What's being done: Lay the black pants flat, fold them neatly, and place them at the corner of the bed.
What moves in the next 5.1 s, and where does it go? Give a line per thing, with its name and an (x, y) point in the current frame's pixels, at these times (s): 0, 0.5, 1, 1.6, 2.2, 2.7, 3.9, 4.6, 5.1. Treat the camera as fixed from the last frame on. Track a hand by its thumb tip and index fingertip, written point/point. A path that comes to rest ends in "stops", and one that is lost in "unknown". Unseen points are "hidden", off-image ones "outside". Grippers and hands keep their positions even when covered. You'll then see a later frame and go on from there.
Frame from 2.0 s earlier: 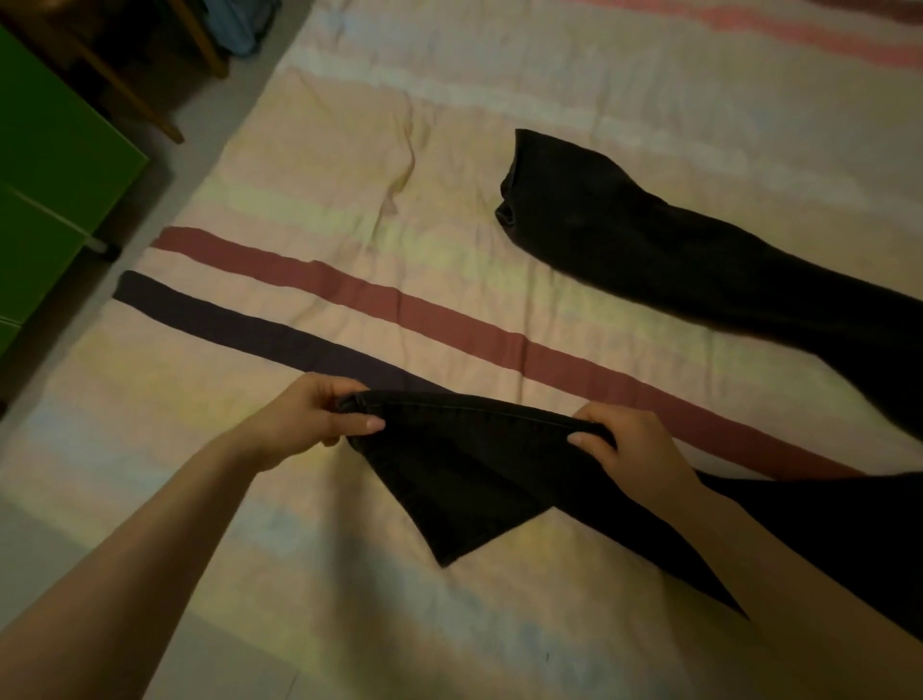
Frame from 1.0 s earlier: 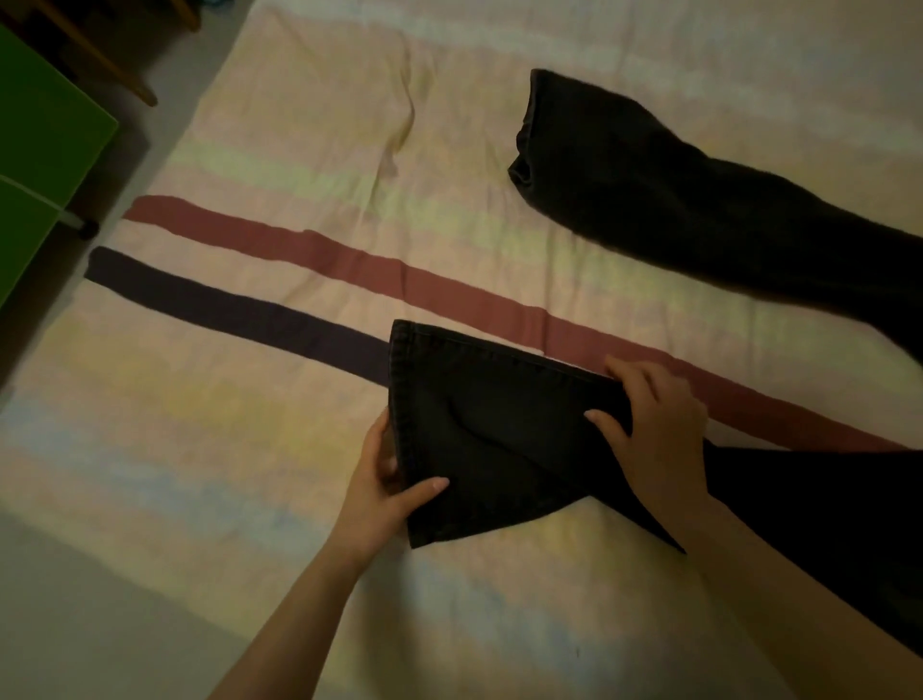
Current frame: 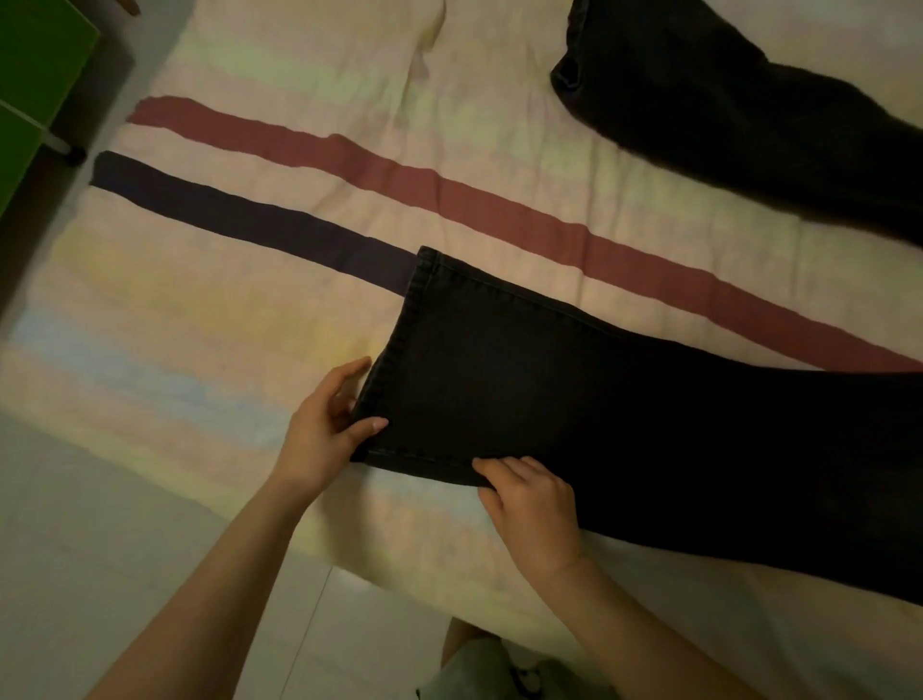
black pants: (707, 455) (766, 455) outside outside outside outside (920, 124) outside outside
left hand: (383, 419)/(373, 360) (484, 442)/(485, 372) (673, 437)/(662, 359) (750, 355)/(738, 293) (660, 151)/(702, 43) (633, 62)/outside outside outside outside
right hand: (477, 482)/(473, 465) (562, 506)/(558, 462) (778, 470)/(810, 441) (846, 433)/(859, 401) (908, 287)/outside (780, 216)/(801, 175) outside (796, 104)/(811, 87) (828, 97)/(803, 107)

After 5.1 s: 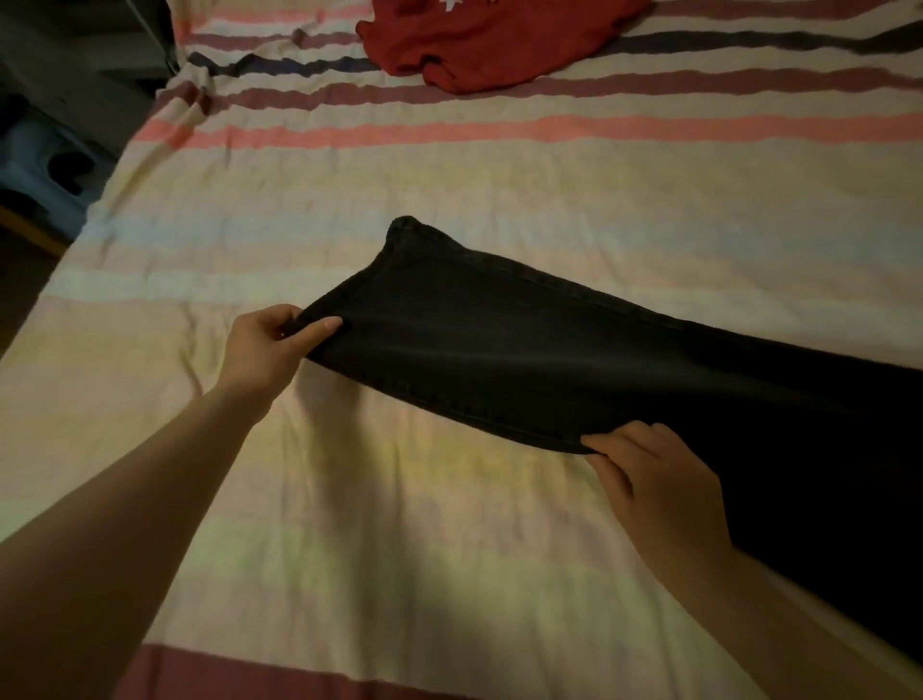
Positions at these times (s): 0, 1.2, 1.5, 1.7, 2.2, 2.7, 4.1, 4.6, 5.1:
black pants: (707, 411) (723, 551) (731, 566) (739, 580) (731, 651) (643, 668) (684, 628) outside outside
left hand: (337, 312)/(322, 336) (167, 534)/(168, 530) unknown
right hand: (604, 450)/(592, 439) (708, 677)/(723, 574) outside/(829, 688) outside outside outside (530, 530)/(538, 468) outside outside

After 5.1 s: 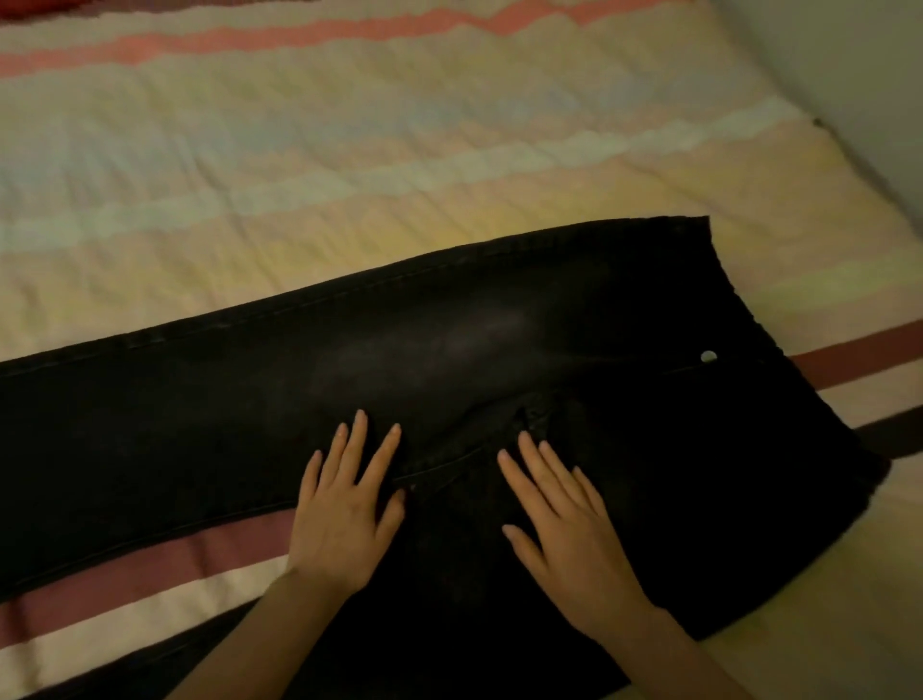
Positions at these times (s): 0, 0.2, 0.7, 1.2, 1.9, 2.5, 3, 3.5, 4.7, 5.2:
black pants: (440, 462) (497, 460) (567, 421) (570, 380) (679, 445) (614, 512) (596, 517) (631, 524) (465, 604) (388, 632)
left hand: (406, 493)/(395, 422) (497, 487)/(490, 414) (601, 322)/(598, 268) (562, 239)/(549, 221) (700, 307)/(696, 305) (790, 566)/(807, 571) (753, 565)/(740, 554) (716, 539)/(710, 469) (353, 579)/(353, 546) (289, 535)/(297, 503)
right hand: (498, 522)/(501, 443) (640, 484)/(644, 430) (714, 331)/(733, 282) (670, 236)/(673, 218) (847, 281)/(853, 264) (901, 472)/(886, 452) (848, 483)/(830, 459) (790, 483)/(783, 420) (508, 600)/(508, 584) (426, 588)/(427, 555)

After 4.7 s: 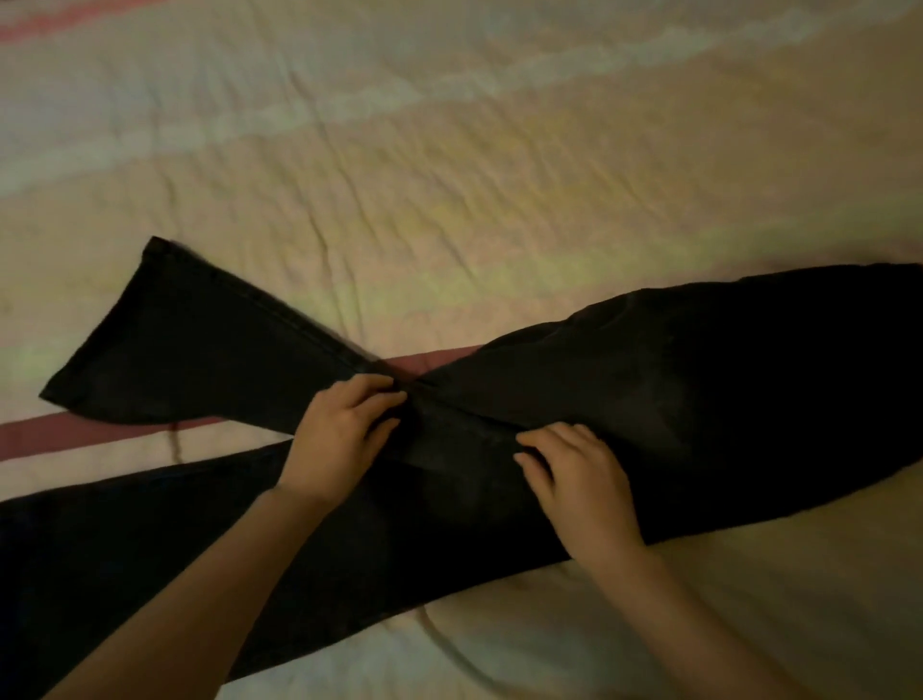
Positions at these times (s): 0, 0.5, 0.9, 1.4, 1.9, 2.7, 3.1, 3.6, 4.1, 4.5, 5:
black pants: (483, 455) (419, 470) (389, 480) (382, 497) (383, 493) (319, 524) (268, 546) (254, 554) (238, 566) (245, 557) (226, 567)
left hand: (394, 421)/(397, 399) (348, 384)/(356, 362) (291, 498)/(309, 479) (295, 593)/(297, 579) (305, 593)/(304, 579) (103, 472)/(95, 464) outside/(6, 596) outside (21, 625)/(11, 635) (11, 567)/(20, 554) (20, 567)/(0, 566)
right hand: (519, 455)/(521, 444) (453, 442)/(457, 418) (436, 512)/(433, 499) (443, 565)/(442, 550) (443, 561)/(444, 549) (227, 604)/(225, 558) (228, 633)/(208, 621) (252, 670)/(229, 658) (242, 534)/(236, 499) (216, 472)/(222, 465) (184, 498)/(180, 446)

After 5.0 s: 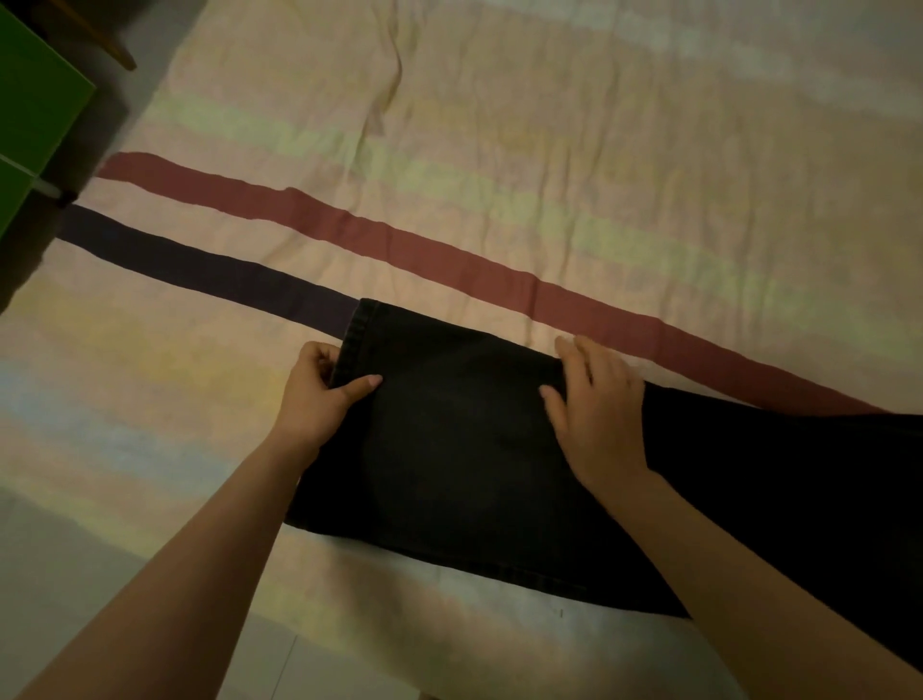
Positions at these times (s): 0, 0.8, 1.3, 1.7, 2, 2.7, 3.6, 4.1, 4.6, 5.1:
black pants: (577, 483) (608, 479) (708, 517) outside outside outside outside outside outside outside
left hand: (377, 368)/(353, 355) (372, 394)/(364, 393) (460, 440)/(451, 381) (746, 532)/(779, 437) outside outside outside outside outside outside
right hand: (541, 392)/(561, 342) (520, 480)/(549, 443) (544, 433)/(559, 382) (738, 396)/(771, 332) outside outside outside outside outside outside

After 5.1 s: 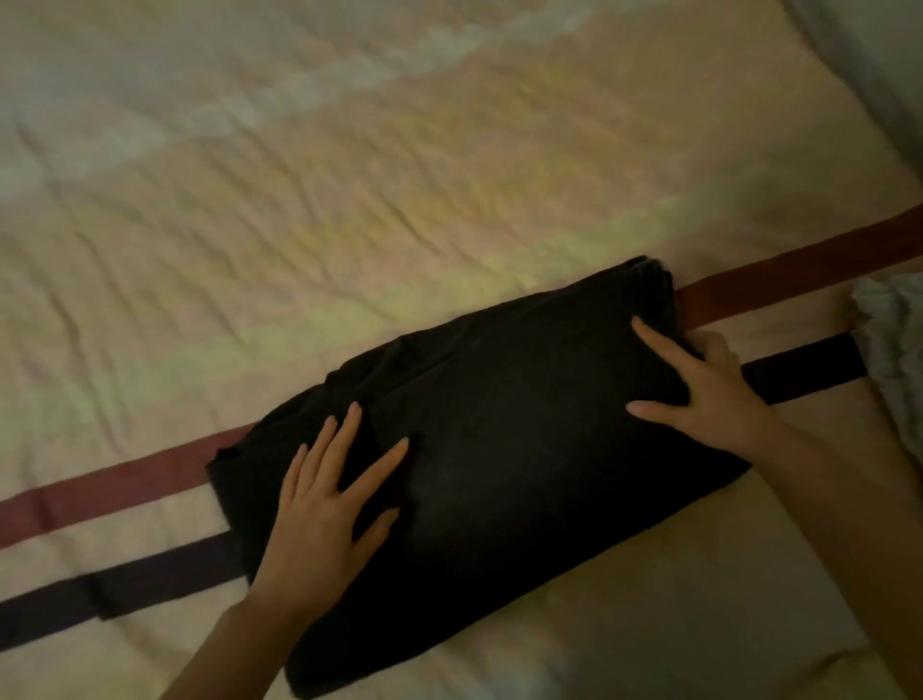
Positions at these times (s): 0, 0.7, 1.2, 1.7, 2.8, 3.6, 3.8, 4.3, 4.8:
black pants: (483, 469) (453, 479) (280, 562) (122, 624) outside (150, 640) (195, 618) (297, 556) (286, 558)
left hand: (402, 511)/(407, 440) (313, 582)/(278, 511) (68, 663)/(39, 575) outside outside outside outside/(270, 678) outside/(389, 657) (346, 637)/(350, 616)
right hand: (626, 404)/(633, 318) (644, 440)/(631, 358) (506, 518)/(487, 432) (340, 574)/(335, 496) outside (217, 531)/(138, 456) (296, 498)/(241, 422) (397, 456)/(395, 393) (370, 510)/(381, 439)

